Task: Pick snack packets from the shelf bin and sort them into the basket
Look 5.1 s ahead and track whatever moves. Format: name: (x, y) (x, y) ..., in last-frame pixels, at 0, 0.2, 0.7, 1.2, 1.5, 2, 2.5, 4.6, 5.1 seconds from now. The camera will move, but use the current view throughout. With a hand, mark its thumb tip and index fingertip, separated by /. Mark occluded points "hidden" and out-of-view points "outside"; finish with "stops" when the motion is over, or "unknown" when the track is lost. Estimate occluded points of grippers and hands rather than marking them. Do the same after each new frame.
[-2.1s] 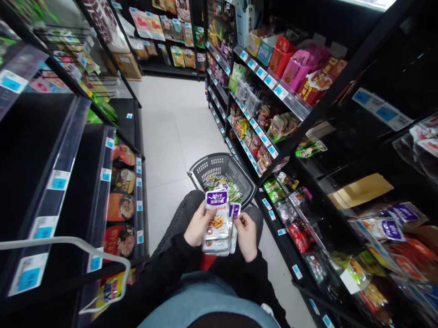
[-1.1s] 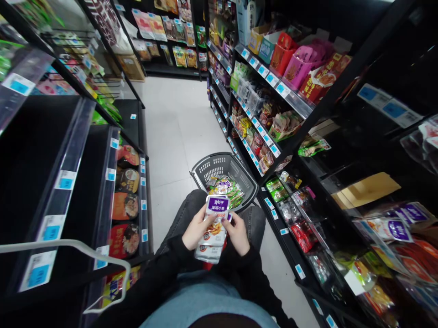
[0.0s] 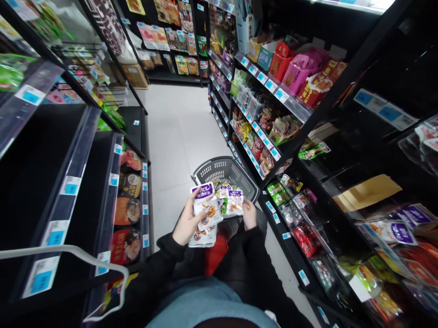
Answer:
stack of purple and white snack packets: (205, 215) (211, 218) (215, 232) (208, 218) (205, 220) (214, 244) (200, 212) hidden hidden
purple and white snack packet: (234, 202) (228, 191) hidden hidden hidden hidden hidden hidden hidden
purple and white snack packet: hidden hidden hidden hidden hidden (230, 225) (231, 205) hidden hidden
second stack of purple and white snack packets: (393, 231) (393, 231) (393, 231) (393, 231) (393, 231) (393, 231) (393, 231) (393, 231) (402, 221)
left hand: (209, 209)/(199, 188) (214, 213)/(196, 192) (223, 220)/(219, 203) (212, 209)/(202, 193) (208, 209)/(201, 202) (225, 229)/(223, 214) (206, 212)/(200, 207) unknown
right hand: (242, 203)/(243, 203) (238, 197)/(238, 197) (235, 211)/(237, 209) (237, 216)/(237, 214) (237, 194)/(238, 195) (233, 218)/(233, 217) (237, 203)/(238, 204) unknown

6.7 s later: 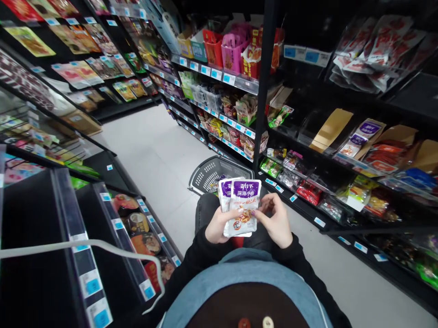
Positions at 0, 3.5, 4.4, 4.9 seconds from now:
second stack of purple and white snack packets: (240, 206) (220, 207) (208, 218) (236, 198)
purple and white snack packet: hidden hidden (254, 181) (254, 191)
left hand: (245, 212)/(251, 197) (220, 204)/(222, 199) (210, 217)/(212, 214) (236, 196)/(237, 195)

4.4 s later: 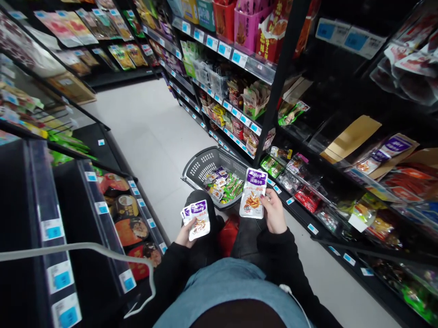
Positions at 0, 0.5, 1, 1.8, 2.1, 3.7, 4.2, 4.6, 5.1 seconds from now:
second stack of purple and white snack packets: (197, 220) (231, 212) (233, 214) (230, 212) (231, 213) (230, 214) (235, 217) (238, 223) (232, 216)
purple and white snack packet: (254, 193) (252, 202) hidden hidden hidden hidden hidden hidden hidden
purple and white snack packet: hidden hidden hidden (266, 203) (282, 209) (273, 206) (250, 210) hidden hidden
left hand: (199, 219)/(203, 214) (231, 210)/(232, 207) (235, 214)/(237, 210) (227, 208)/(232, 208) (226, 209)/(230, 207) (225, 209)/(232, 207) (232, 216)/(241, 213) (241, 222)/(248, 219) (231, 213)/(223, 192)
right hand: (260, 196)/(262, 194) (257, 207)/(257, 206) (252, 209)/(250, 204) (274, 201)/(275, 203) (275, 201)/(270, 209) (283, 200)/(278, 205) (254, 211)/(248, 211) (247, 215)/(248, 217) (299, 204)/(291, 213)

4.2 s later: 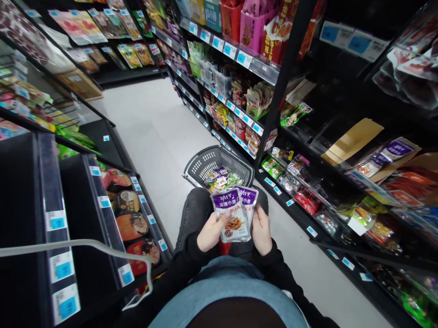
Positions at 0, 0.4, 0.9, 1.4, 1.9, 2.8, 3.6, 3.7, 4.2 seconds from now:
second stack of purple and white snack packets: (233, 214) (237, 220) (230, 213) (236, 214) (237, 215) (226, 205) (225, 218) stops
left hand: (231, 212)/(239, 210) (240, 219)/(247, 217) (229, 209)/(223, 189) (234, 211)/(231, 200) (237, 213)/(228, 196) (233, 212)/(227, 200) (225, 206)/(233, 207) (228, 208)/(233, 208) (232, 209)/(229, 206)
right hand: (253, 209)/(246, 209) (246, 212)/(246, 214) (297, 203)/(289, 212) (260, 207)/(256, 211) (240, 212)/(244, 207) (233, 221)/(230, 209) (257, 204)/(253, 205) (251, 206)/(247, 208) (236, 219)/(243, 223)

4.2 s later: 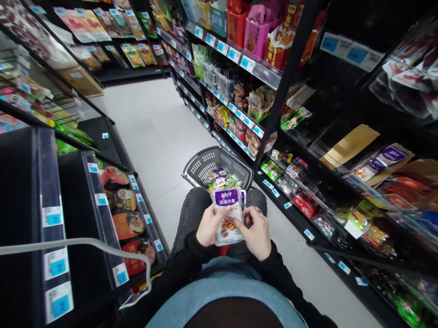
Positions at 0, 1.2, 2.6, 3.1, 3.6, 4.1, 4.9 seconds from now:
left hand: (233, 207)/(229, 205) (227, 203)/(226, 202) (228, 202)/(224, 198) (228, 205)/(226, 199) (236, 210)/(234, 204) (235, 210)/(234, 204) (225, 207)/(224, 198)
right hand: (236, 217)/(243, 222) (264, 203)/(271, 196) (269, 210)/(271, 201) (274, 201)/(279, 200) (253, 206)/(250, 202) (242, 213)/(246, 220) (246, 210)/(256, 195)

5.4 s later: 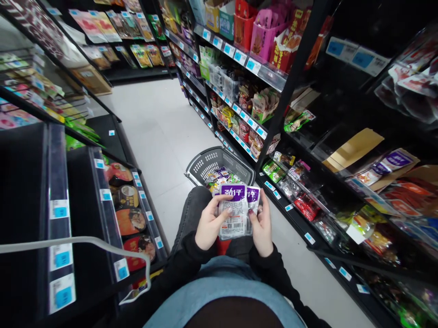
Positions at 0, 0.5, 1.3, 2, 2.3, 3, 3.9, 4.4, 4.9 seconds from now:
second stack of purple and white snack packets: (235, 211) (237, 212) (238, 212) (238, 213) (238, 213) (238, 213) (239, 215) (242, 216) (255, 213)
left hand: (231, 208)/(230, 198) (236, 210)/(235, 199) (234, 208)/(219, 182) (233, 209)/(225, 186) (234, 209)/(226, 187) (234, 209)/(226, 187) (234, 210)/(224, 186) (225, 209)/(225, 189) (203, 217)/(207, 211)
right hand: (252, 209)/(261, 190) (243, 210)/(248, 194) (245, 210)/(247, 198) (245, 210)/(247, 200) (245, 211)/(247, 201) (243, 211)/(247, 201) (242, 212)/(247, 201) (245, 211)/(254, 199) (259, 208)/(265, 199)

